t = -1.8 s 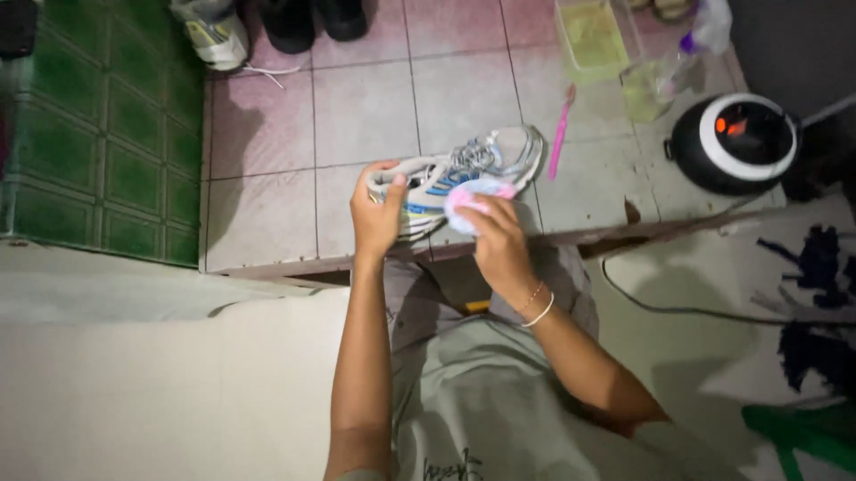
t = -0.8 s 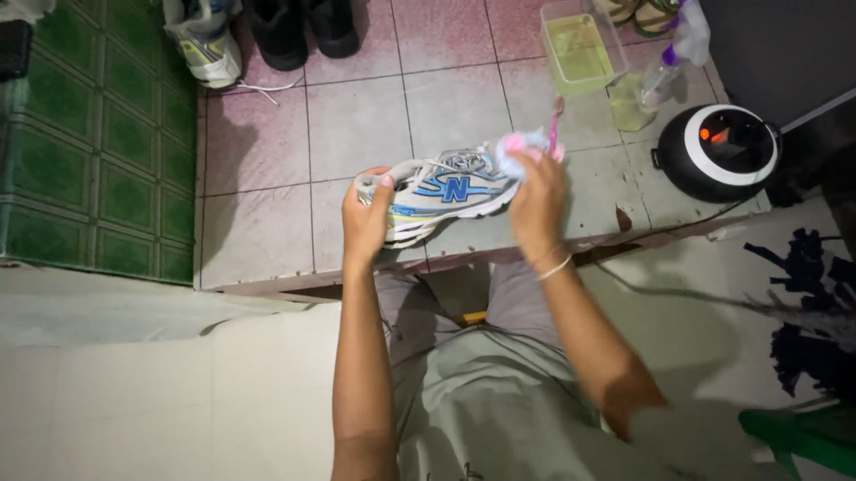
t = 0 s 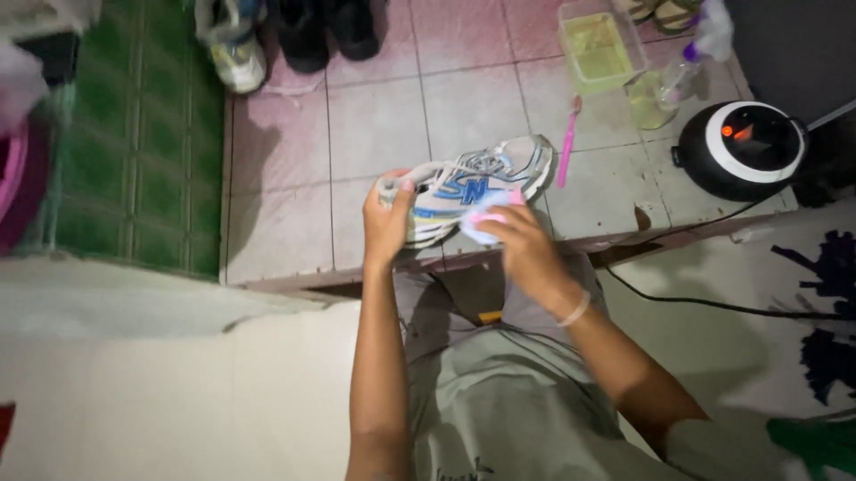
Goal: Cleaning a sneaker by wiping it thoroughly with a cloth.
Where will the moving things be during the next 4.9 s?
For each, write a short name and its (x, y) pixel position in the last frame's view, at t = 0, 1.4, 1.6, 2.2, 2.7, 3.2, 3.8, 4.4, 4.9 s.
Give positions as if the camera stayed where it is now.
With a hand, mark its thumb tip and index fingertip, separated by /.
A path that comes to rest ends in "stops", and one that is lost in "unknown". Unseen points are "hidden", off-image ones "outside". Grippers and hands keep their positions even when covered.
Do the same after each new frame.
light blue and pink cloth: (488, 215) (481, 219) (560, 156) (420, 217) (554, 193) (448, 233) (558, 184) (512, 203) (486, 168)
left hand: (410, 184)/(407, 173) (414, 191)/(415, 177) (407, 192)/(410, 178) (424, 202)/(415, 184) (406, 190)/(409, 178) (413, 192)/(412, 180) (405, 184)/(407, 171) (402, 187)/(402, 180) (390, 169)/(391, 157)
right hand: (502, 228)/(475, 229) (492, 230)/(464, 234) (578, 173)/(553, 161) (426, 236)/(406, 235) (577, 206)/(556, 193) (462, 244)/(436, 242) (578, 200)/(557, 185) (524, 216)/(503, 203) (494, 187)/(479, 162)

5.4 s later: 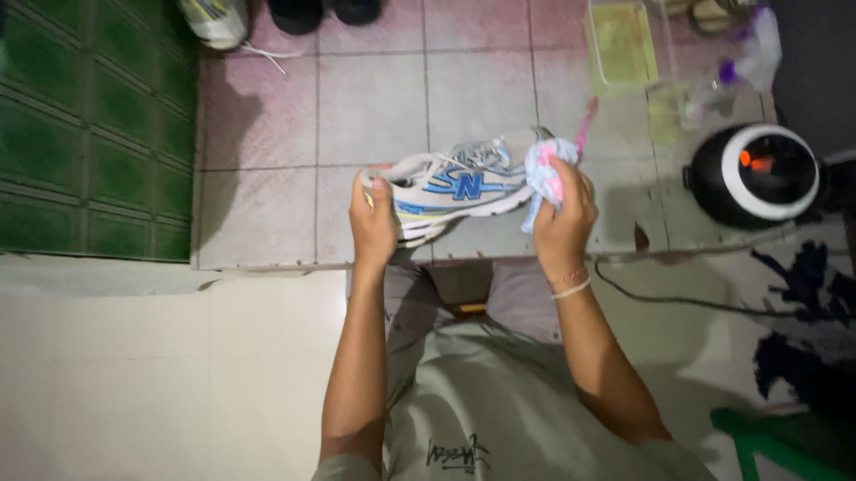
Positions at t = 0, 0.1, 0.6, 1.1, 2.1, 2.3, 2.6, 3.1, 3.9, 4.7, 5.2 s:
grey and blue sneaker: (459, 183) (460, 186) (458, 189) (458, 191) (474, 206) (468, 213) (470, 216) (472, 212) (479, 205) (476, 211) (473, 209)
light blue and pink cloth: (547, 170) (548, 171) (471, 234) (472, 224) (431, 243) (484, 241) (565, 206) (515, 202) (453, 251) (509, 235) (470, 248)
left hand: (379, 175)/(378, 163) (378, 180)/(381, 167) (382, 194)/(369, 179) (385, 193)/(384, 174) (408, 223)/(401, 196) (409, 232)/(403, 197) stops
right hand: (556, 189)/(554, 157) (557, 187)/(553, 157) (495, 245)/(464, 229) (488, 235)/(457, 231) (439, 258)/(414, 259) (495, 254)/(476, 249) (584, 218)/(572, 192) (524, 221)/(508, 199) (448, 268)/(436, 261) (524, 252)/(512, 228) (481, 255)/(461, 254)

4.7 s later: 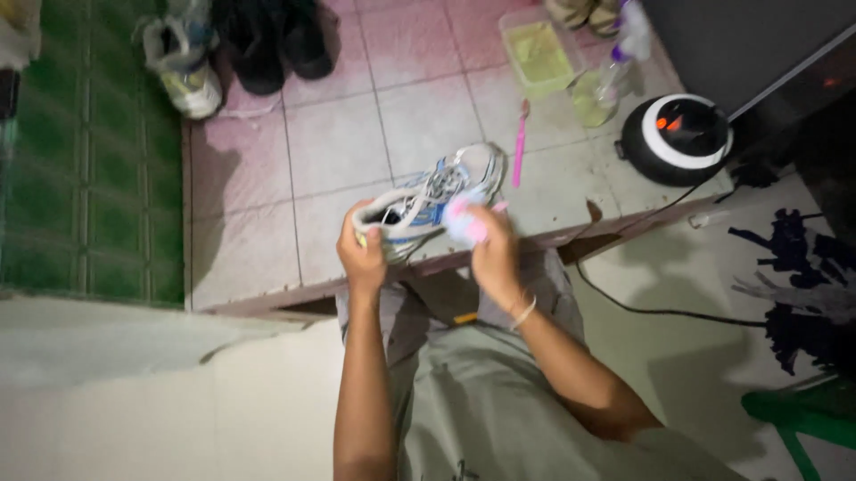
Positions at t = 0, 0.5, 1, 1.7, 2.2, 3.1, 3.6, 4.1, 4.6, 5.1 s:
light blue and pink cloth: (467, 219) (431, 233) (471, 176) (412, 239) (491, 162) (440, 235) (492, 166) (394, 261) (473, 229) (441, 243)
right hand: (484, 233)/(467, 211) (442, 238)/(424, 240) (488, 197)/(466, 176) (426, 244)/(407, 244) (509, 183)/(493, 160) (456, 237)/(435, 234) (504, 183)/(490, 159) (411, 263)/(387, 263) (489, 230)/(477, 220) (460, 250)/(441, 231)

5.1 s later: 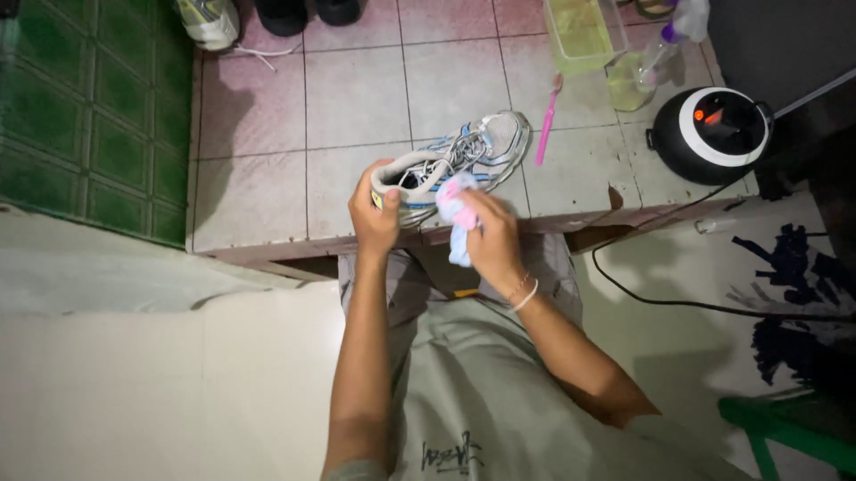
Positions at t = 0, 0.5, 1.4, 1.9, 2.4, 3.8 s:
light blue and pink cloth: (459, 210) (454, 209) (452, 183) (515, 128) (474, 197) (507, 228)
left hand: (398, 189)/(390, 162) (398, 191)/(390, 163) (398, 188)/(386, 164) (397, 189)/(388, 165) (399, 186)/(390, 161) (477, 232)/(479, 196)
right hand: (477, 219)/(460, 196) (467, 214)/(455, 204) (468, 193)/(453, 172) (531, 149)/(518, 121) (492, 199)/(475, 177) (528, 212)/(523, 185)

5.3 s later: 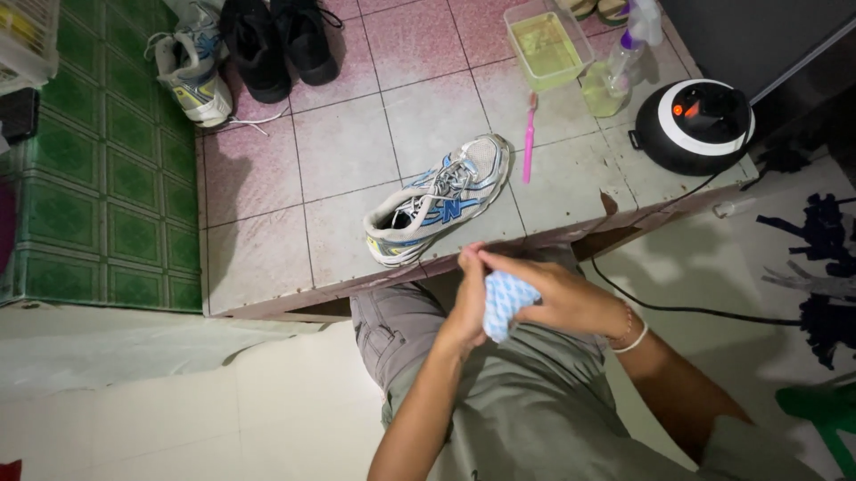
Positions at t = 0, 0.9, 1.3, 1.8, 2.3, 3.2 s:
light blue and pink cloth: (504, 302) (508, 272) (512, 288) (507, 253) (488, 166) (472, 190)
left hand: (465, 247)/(491, 235) (486, 249)/(499, 245) (488, 257)/(504, 256) (460, 261)/(462, 249) (417, 227)/(370, 205) (413, 228)/(375, 209)
right hand: (513, 316)/(480, 257) (502, 275)/(507, 240) (497, 291)/(492, 244) (504, 257)/(513, 224) (499, 191)/(490, 154) (488, 213)/(476, 175)

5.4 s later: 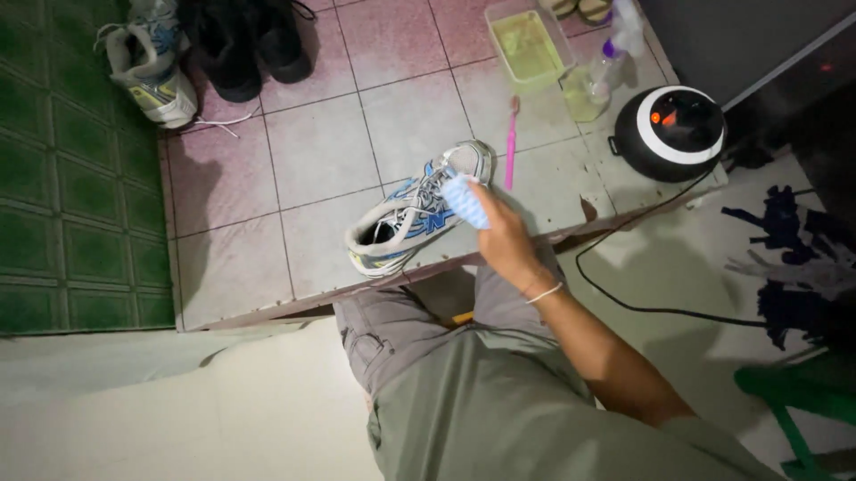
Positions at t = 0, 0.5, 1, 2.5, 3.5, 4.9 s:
grey and blue sneaker: (419, 211) (419, 211) (419, 211) (420, 202) (420, 204) (438, 210)
light blue and pink cloth: (464, 200) (488, 165) (477, 193) (498, 179) (477, 195) (486, 206)
right hand: (484, 214)/(472, 184) (502, 183)/(507, 150) (495, 213)/(479, 185) (517, 198)/(499, 168) (495, 213)/(481, 189) (512, 221)/(491, 186)

